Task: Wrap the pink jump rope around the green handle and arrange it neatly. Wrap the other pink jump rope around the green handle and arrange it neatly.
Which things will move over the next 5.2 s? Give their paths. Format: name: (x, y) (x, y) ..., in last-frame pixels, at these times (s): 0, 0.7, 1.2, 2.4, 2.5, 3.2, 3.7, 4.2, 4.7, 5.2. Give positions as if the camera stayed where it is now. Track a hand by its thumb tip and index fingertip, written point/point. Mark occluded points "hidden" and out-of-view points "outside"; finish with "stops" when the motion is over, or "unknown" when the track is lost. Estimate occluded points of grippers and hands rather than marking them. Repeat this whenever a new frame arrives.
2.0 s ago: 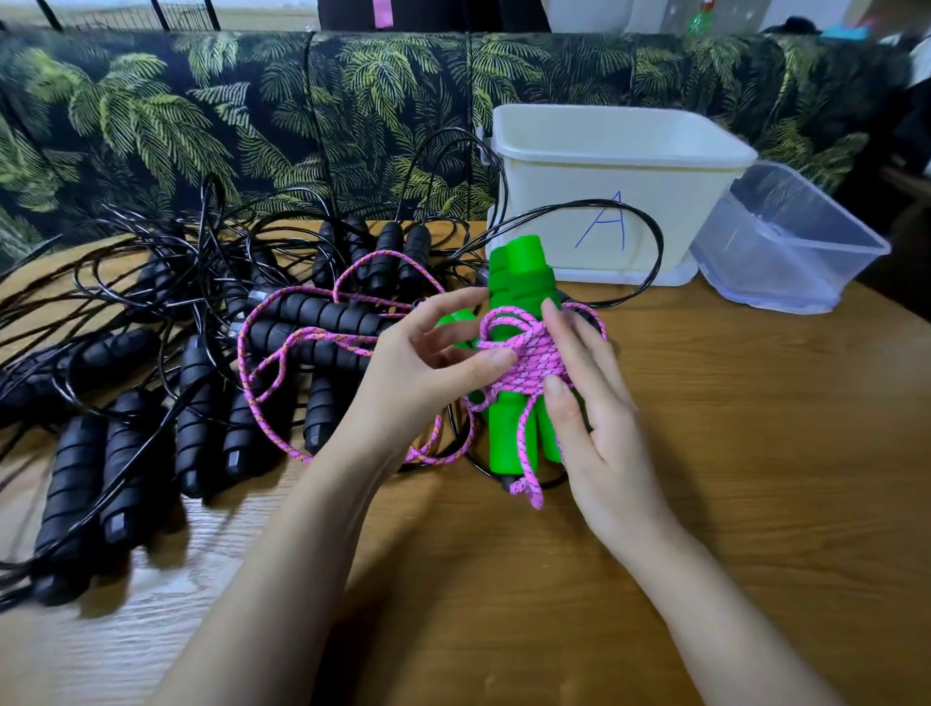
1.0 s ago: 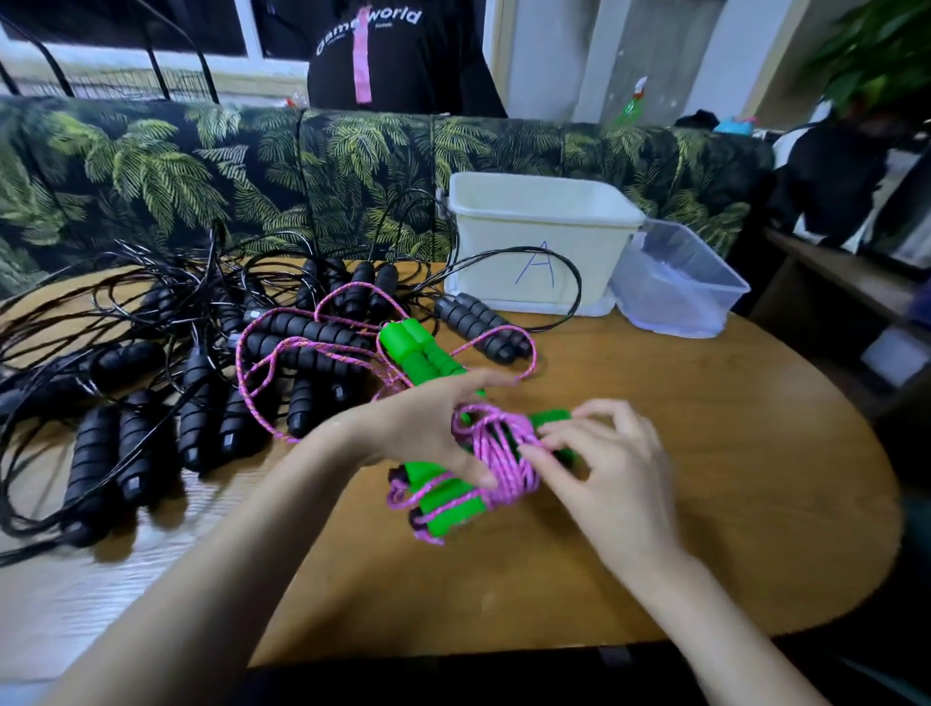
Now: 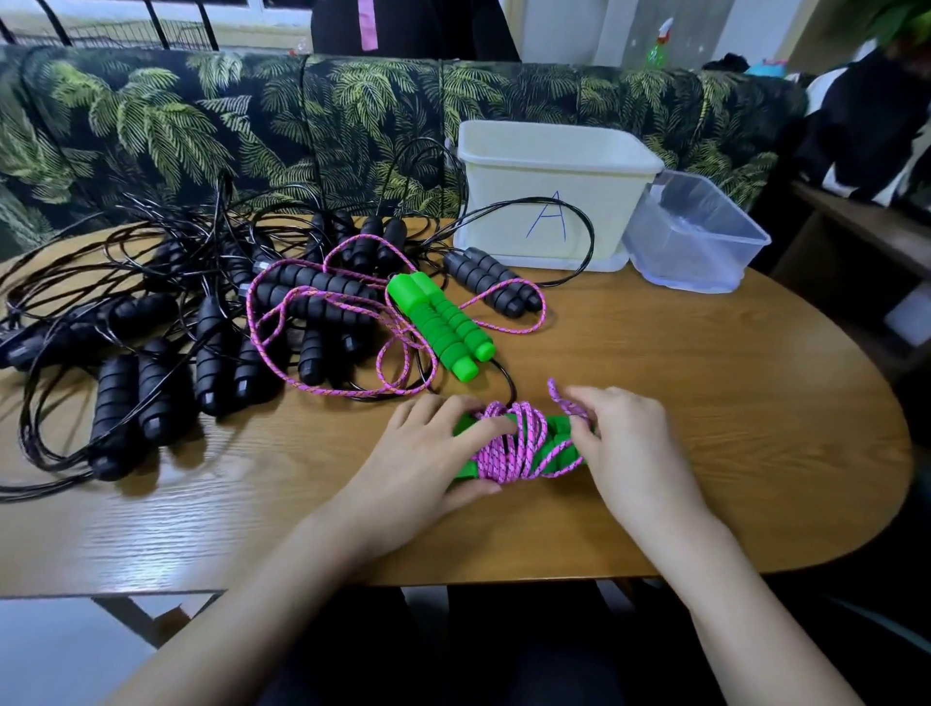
pink jump rope with green handles: (509, 444) (512, 447) (510, 450) (508, 453) (504, 454) (488, 452) (510, 433) (612, 360) (727, 302) (736, 320)
left hand: (500, 480)/(503, 424) (496, 476)/(512, 426) (499, 480)/(513, 424) (507, 445)/(507, 436) (499, 447)/(500, 440) (466, 499)/(468, 406) (489, 493)/(462, 406) (539, 372)/(521, 328) (513, 380)/(492, 375) (425, 312)/(415, 300)
right hand: (574, 411)/(555, 386) (597, 453)/(600, 452) (543, 432)/(528, 422) (550, 442)/(521, 402) (553, 451)/(512, 413) (514, 485)/(498, 410) (574, 443)/(535, 374) (592, 401)/(621, 334) (703, 330)/(742, 286) (474, 317)/(481, 285)

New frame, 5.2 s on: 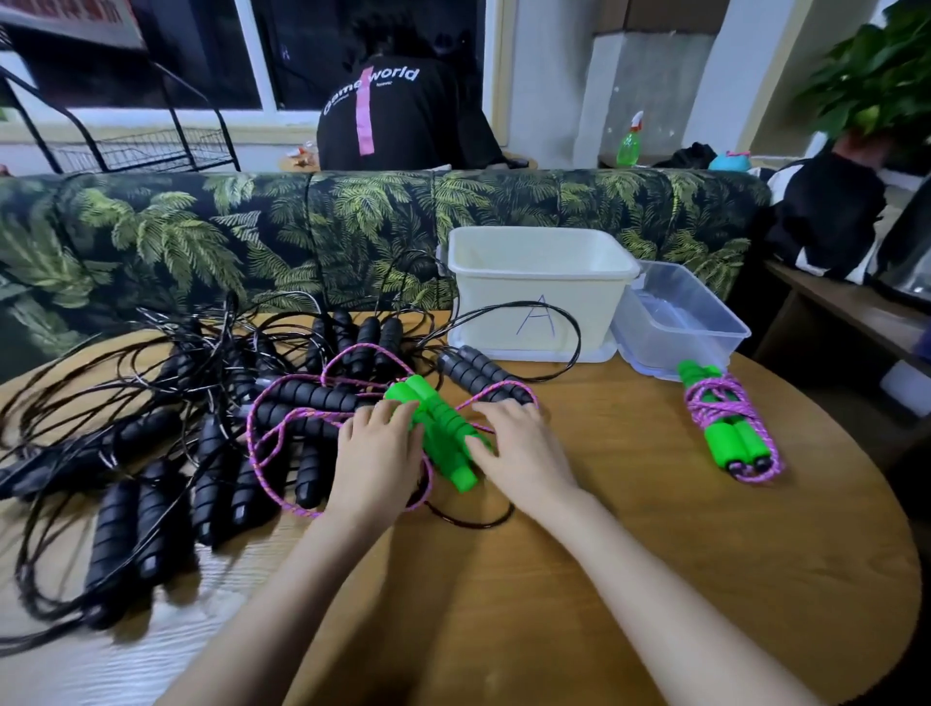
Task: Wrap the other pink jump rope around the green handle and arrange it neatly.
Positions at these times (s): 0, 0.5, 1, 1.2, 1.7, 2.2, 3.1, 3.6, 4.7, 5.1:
pink jump rope with green handles: (438, 428) (472, 404) (444, 586) (422, 598) (413, 596) (416, 611) (425, 567) (419, 567) (436, 546) (433, 552)
left hand: (419, 426)/(410, 410) (422, 429)/(419, 417) (440, 625)/(466, 493) (401, 634)/(431, 513) (402, 631)/(410, 545) (405, 630)/(420, 549) (417, 595)/(418, 518) (377, 593)/(405, 533) (412, 578)/(429, 538) (416, 574)/(432, 541)
right hand: (466, 430)/(473, 394) (451, 434)/(475, 388) (513, 580)/(506, 593) (510, 544)/(500, 531) (542, 510)/(557, 498) (481, 549)/(460, 555) (596, 529)/(623, 533) (606, 531)/(625, 538) (605, 574)/(617, 579) (451, 660)/(468, 662)

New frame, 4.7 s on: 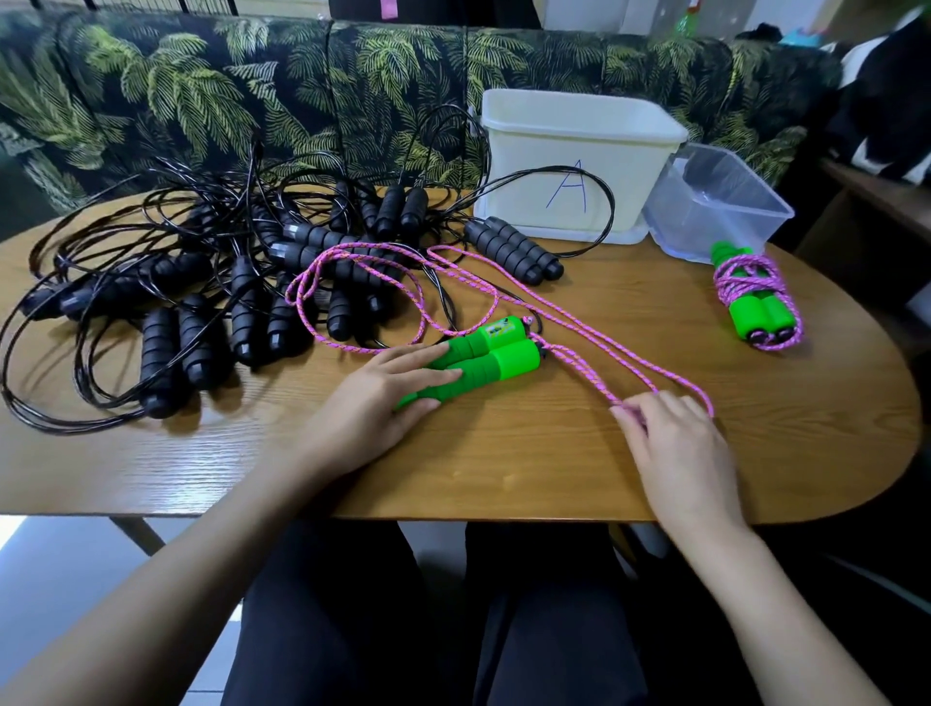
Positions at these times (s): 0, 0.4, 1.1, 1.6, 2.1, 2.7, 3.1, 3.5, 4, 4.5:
pink jump rope with green handles: (467, 362) (467, 362) (469, 361) (466, 364) (455, 336) (493, 383) (457, 354) (470, 370) (476, 372) (461, 320)
left hand: (440, 402)/(456, 371) (443, 399)/(458, 376) (449, 413)/(458, 370) (447, 402)/(446, 354) (422, 364)/(424, 313) (461, 396)/(482, 347) (438, 379)/(424, 325) (445, 398)/(467, 328) (484, 408)/(468, 354) (455, 355)/(458, 290)
right hand: (620, 410)/(631, 415) (477, 456)/(490, 465) (453, 476)/(451, 454) (578, 405)/(587, 407) (599, 368)/(605, 375) (524, 245)/(537, 260) (504, 268)/(523, 295) (490, 423)/(500, 431) (493, 425)/(503, 431) (531, 393)/(568, 421)

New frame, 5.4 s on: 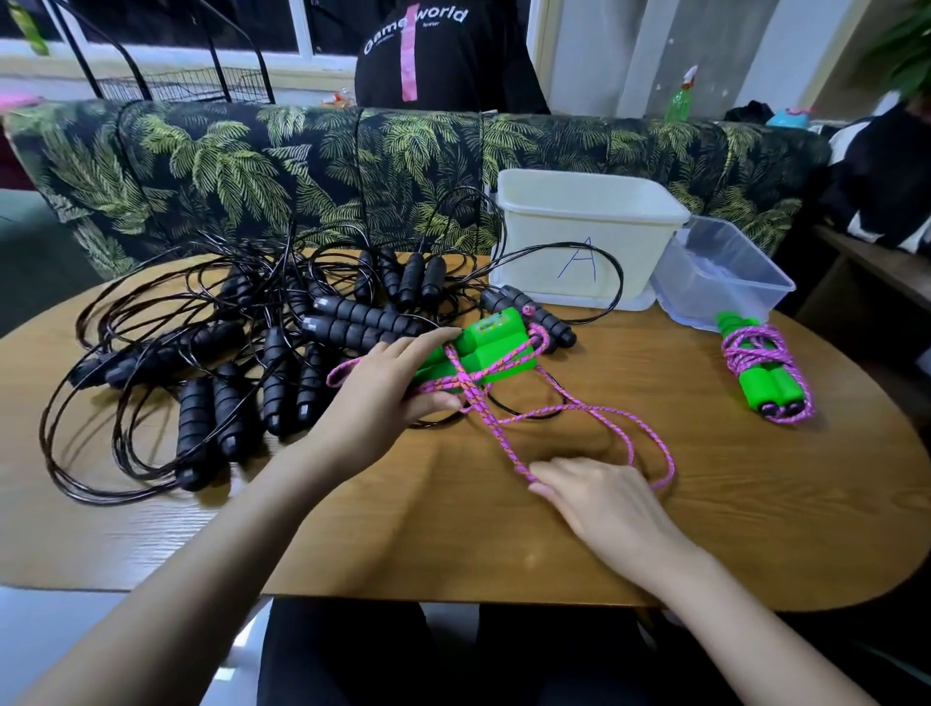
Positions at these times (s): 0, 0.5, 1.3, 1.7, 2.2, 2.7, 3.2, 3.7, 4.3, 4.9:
pink jump rope with green handles: (463, 355) (439, 327) (443, 355) (492, 427) (496, 435) (460, 355) (478, 363) (452, 336) (432, 373) (460, 396)
left hand: (466, 396)/(455, 329) (434, 364)/(426, 315) (444, 397)/(432, 336) (480, 462)/(491, 392) (487, 481)/(475, 393) (472, 403)/(431, 322) (503, 410)/(459, 337) (461, 370)/(434, 318) (429, 416)/(428, 341) (462, 439)/(427, 380)
right hand: (528, 484)/(531, 485) (535, 472)/(528, 481) (602, 427)/(610, 451) (571, 335)/(584, 368) (525, 301)/(542, 338) (544, 428)/(553, 441) (473, 477)/(479, 460) (582, 442)/(604, 444) (584, 367)/(609, 399) (544, 346)/(558, 375)

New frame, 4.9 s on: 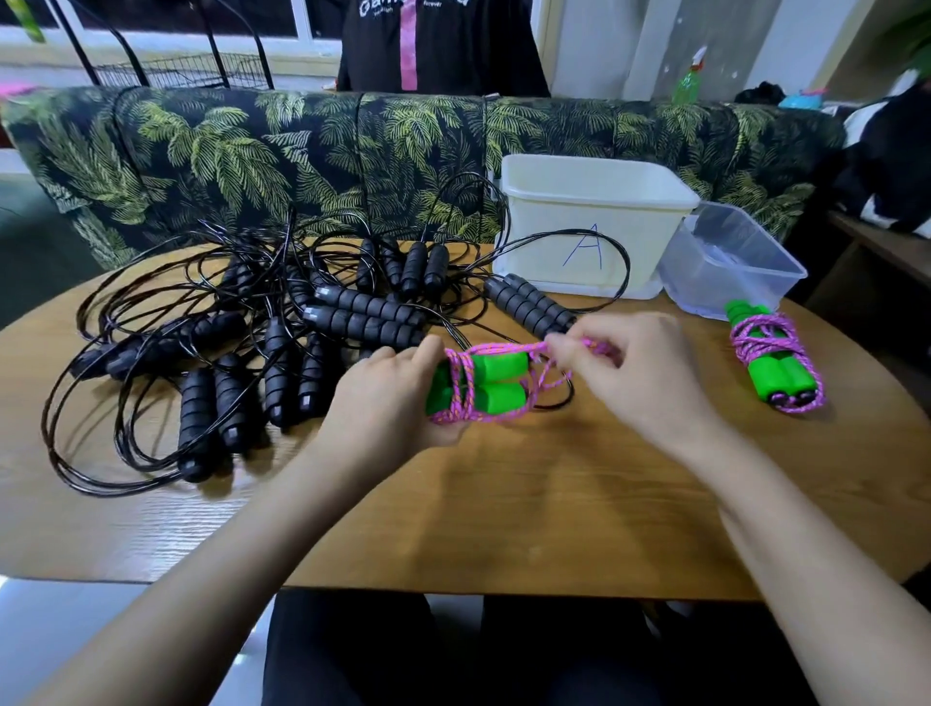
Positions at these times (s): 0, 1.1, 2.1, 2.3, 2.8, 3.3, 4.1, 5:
pink jump rope with green handles: (464, 386) (469, 394) (530, 334) (538, 313) (526, 318) (561, 321) (548, 349) (521, 331)
left hand: (466, 430)/(430, 370) (496, 397)/(459, 400) (527, 363)/(507, 304) (525, 345)/(515, 304) (511, 343)/(511, 314) (506, 367)/(506, 340) (515, 353)/(509, 330) (503, 333)/(494, 300)
right hand: (550, 334)/(564, 364) (501, 414)/(491, 310) (540, 341)/(539, 321) (547, 319)/(573, 278) (542, 329)/(557, 265) (533, 364)/(560, 278) (518, 388)/(558, 293) (548, 325)/(538, 302)

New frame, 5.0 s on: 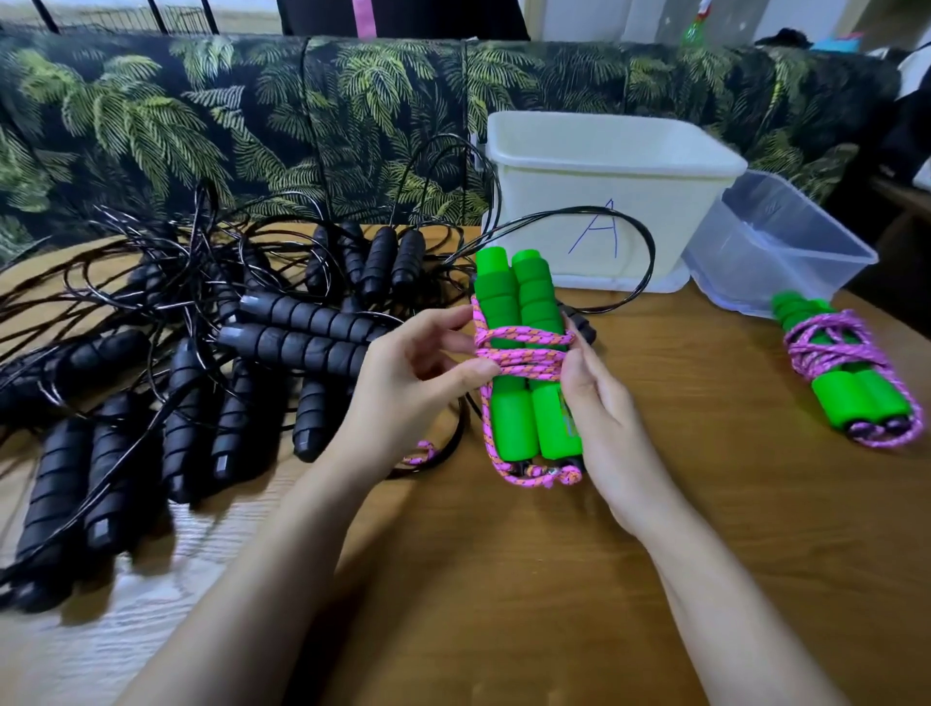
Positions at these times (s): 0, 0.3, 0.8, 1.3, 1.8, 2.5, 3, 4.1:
pink jump rope with green handles: (522, 357) (521, 364) (526, 369) (510, 365) (488, 363) (506, 365) (510, 367) (511, 372)
left hand: (496, 365)/(482, 311) (493, 363)/(470, 322) (509, 383)/(502, 318) (495, 369)/(462, 299) (491, 364)/(449, 288) (481, 347)/(442, 281) (511, 370)/(457, 300) (491, 369)/(477, 307)
right hand: (562, 351)/(543, 312) (566, 355)/(560, 310) (478, 421)/(545, 319) (500, 400)/(530, 309) (476, 425)/(515, 323) (530, 387)/(536, 319) (483, 422)/(529, 308) (502, 401)/(529, 312)

